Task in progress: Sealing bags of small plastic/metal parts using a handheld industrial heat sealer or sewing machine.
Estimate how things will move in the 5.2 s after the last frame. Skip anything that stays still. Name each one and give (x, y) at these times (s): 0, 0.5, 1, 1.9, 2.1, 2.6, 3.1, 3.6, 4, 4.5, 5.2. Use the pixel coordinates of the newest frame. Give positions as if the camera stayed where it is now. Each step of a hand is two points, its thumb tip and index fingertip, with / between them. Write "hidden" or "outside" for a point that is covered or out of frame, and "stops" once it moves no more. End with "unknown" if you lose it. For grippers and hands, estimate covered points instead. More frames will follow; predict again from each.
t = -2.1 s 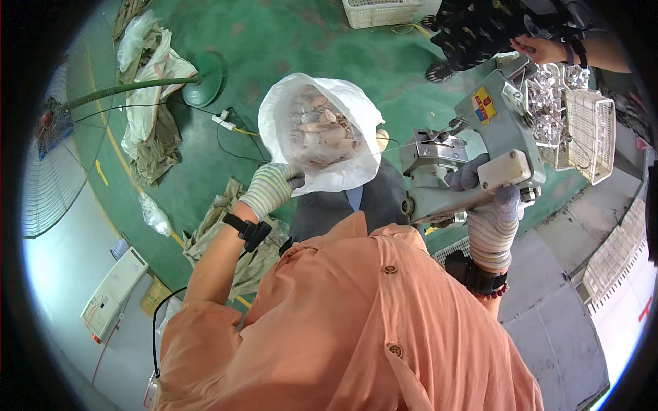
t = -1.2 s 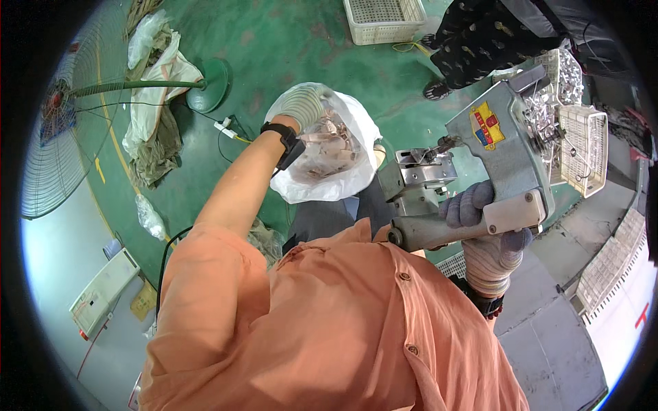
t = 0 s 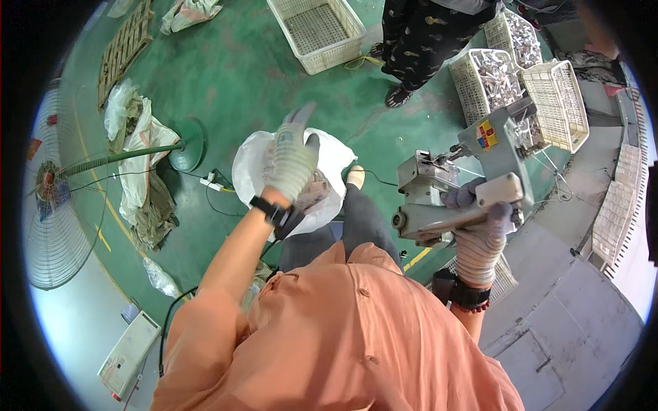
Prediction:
grey handheld bag sewing machine: (471, 175) (463, 183) (455, 178) (456, 184) (475, 215) (500, 236) (474, 164) (452, 153) (423, 158) (428, 166) (429, 170)
white woven sack of parts: (298, 187) (298, 187) (298, 187) (298, 187) (298, 187) (298, 187) (298, 187) (298, 187) (298, 187) (298, 187) (312, 142)
left hand: (321, 141)/(318, 111) (385, 182)/(403, 177) (364, 156)/(384, 135) (381, 173)/(406, 145) (408, 193)/(450, 171) (425, 174)/(422, 167) (359, 233)/(358, 226) (336, 210)/(338, 188) (326, 212)/(315, 186) (305, 169)/(315, 129) (255, 143)/(253, 143)
right hand: (508, 209)/(478, 188) (484, 227)/(455, 206) (483, 219)/(456, 195) (493, 225)/(467, 211) (530, 296)/(501, 255) (532, 324)/(515, 279) (506, 199)/(479, 185) (502, 185)/(470, 167) (453, 172)/(437, 164) (439, 178)/(428, 177) (443, 185)/(431, 178)

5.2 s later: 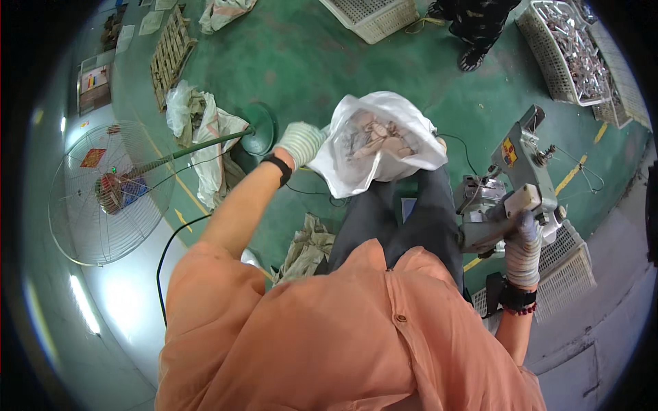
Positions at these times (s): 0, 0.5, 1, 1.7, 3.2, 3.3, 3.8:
grey handheld bag sewing machine: (512, 190) (509, 187) (485, 209) (482, 208) stops
white woven sack of parts: (378, 142) (366, 131) (380, 127) (370, 112) (391, 99) (392, 99) (385, 108)
left hand: (318, 139)/(317, 137) (296, 116)/(297, 105) (328, 101)/(330, 104) (295, 139)/(304, 130) (361, 93)/(358, 76) (360, 93)/(357, 76) (340, 99)/(338, 88)
right hand: (524, 217)/(513, 196) (519, 214)/(510, 199) (501, 229)/(489, 215) (495, 224)/(485, 210) stops

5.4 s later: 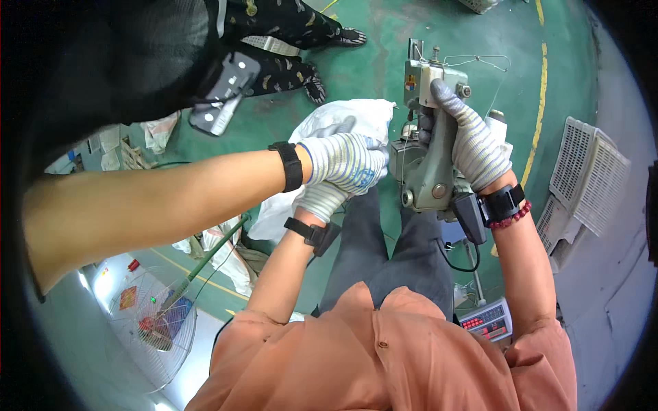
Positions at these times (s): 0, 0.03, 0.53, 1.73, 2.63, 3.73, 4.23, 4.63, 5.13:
grey handheld bag sewing machine: (437, 139) (434, 139) (425, 135) (423, 132) (427, 122) (389, 138) (385, 143) (384, 142) (380, 145)
white woven sack of parts: (339, 128) (338, 127) (332, 130) (328, 130) (301, 157) (303, 171) (309, 168) (313, 167) (299, 173)
left hand: (358, 171)/(356, 153) (361, 171)/(361, 154) (368, 173)/(372, 162) (378, 183)/(386, 178) (342, 179)/(343, 170) (336, 182)/(334, 181) (320, 185)/(322, 184) (318, 187)/(320, 178) (334, 194)/(332, 183)
right hand: (439, 83)/(427, 100) (438, 81)/(426, 98) (416, 86)/(406, 107) (404, 94)/(400, 108) (449, 139)/(442, 136) (385, 104)/(397, 122) (377, 107)/(387, 123) (376, 110)/(384, 126) (371, 115)/(380, 127)

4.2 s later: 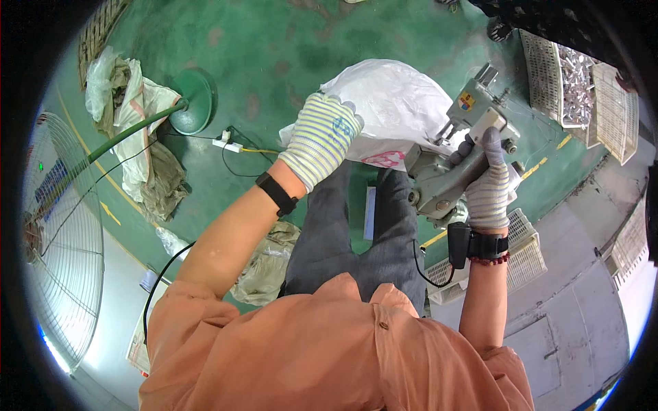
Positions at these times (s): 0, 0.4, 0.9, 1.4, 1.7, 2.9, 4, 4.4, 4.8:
grey handheld bag sewing machine: (463, 152) (463, 150) (461, 151) (453, 150) (447, 148) (407, 140) (407, 280) (419, 263) (428, 271)
white woven sack of parts: (386, 113) (400, 118) (468, 179) stops
left hand: (345, 125)/(344, 125) (345, 127)/(352, 120) (365, 148)/(372, 137) (381, 153)/(388, 145) (352, 180)/(360, 169) (342, 206)/(341, 198) (332, 180)/(336, 169) (314, 131)/(326, 122) (320, 124)/(343, 109)
right hand: (492, 130)/(472, 138) (489, 131)/(466, 138) (487, 132)/(467, 136) (493, 139)/(466, 135) (494, 135)/(460, 134) (472, 161)/(435, 152) (391, 340)/(387, 293) (393, 324)/(394, 267) (401, 327)/(401, 279)

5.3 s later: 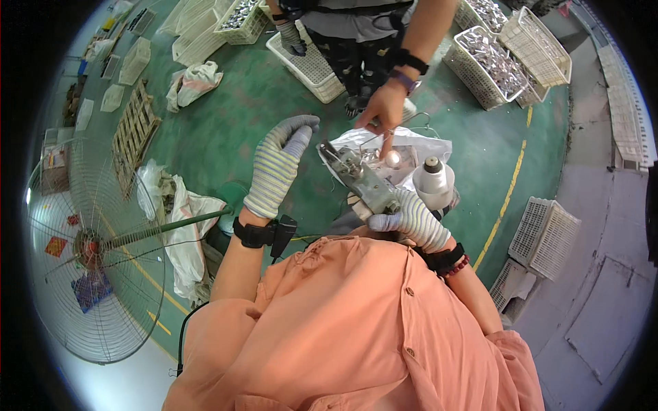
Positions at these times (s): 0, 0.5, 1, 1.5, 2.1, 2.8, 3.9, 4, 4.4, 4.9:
grey handheld bag sewing machine: (370, 185) (364, 185) (361, 199) (364, 203) (366, 195) (386, 183) stops
left hand: (306, 131)/(314, 123) (305, 131)/(311, 121) (309, 142)/(315, 134) (328, 163)/(323, 158) (295, 134)/(304, 135) (291, 116)/(295, 113) (367, 151)/(372, 144) (366, 151)/(371, 144) (364, 154)/(366, 145) (368, 156)/(377, 147)
right hand: (368, 225)/(362, 201) (361, 224)/(360, 195) (363, 241)/(362, 214) (365, 243)/(364, 216) (371, 238)/(369, 216) (390, 220)/(386, 205) (382, 209)/(375, 195) (382, 209)/(374, 195) (379, 212)/(375, 199) (381, 211)/(378, 201)

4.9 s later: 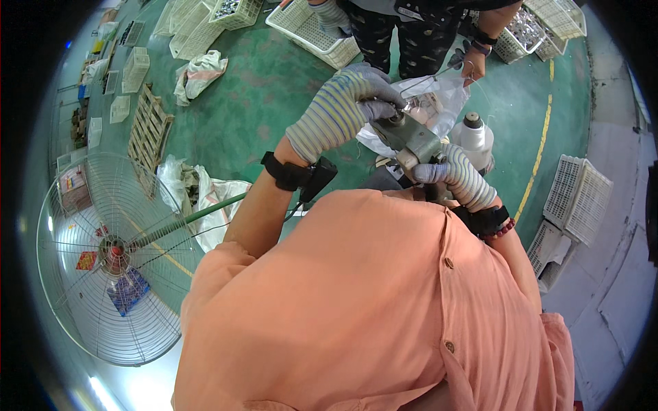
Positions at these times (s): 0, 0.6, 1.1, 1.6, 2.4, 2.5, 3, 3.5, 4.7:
left hand: (390, 113)/(398, 102) (387, 118)/(395, 102) (388, 114)/(391, 102) (383, 114)/(390, 101) (385, 116)/(390, 102) (384, 114)/(387, 102) (386, 118)/(395, 106) (382, 114)/(384, 93) (418, 99)/(418, 92)
right hand: (411, 174)/(407, 163) (411, 178)/(403, 164) (409, 176)/(400, 161) (407, 177)/(398, 163) (409, 175)/(402, 165) (408, 176)/(399, 163) (408, 177)/(402, 164) (408, 177)/(401, 166) (398, 148)/(397, 144)

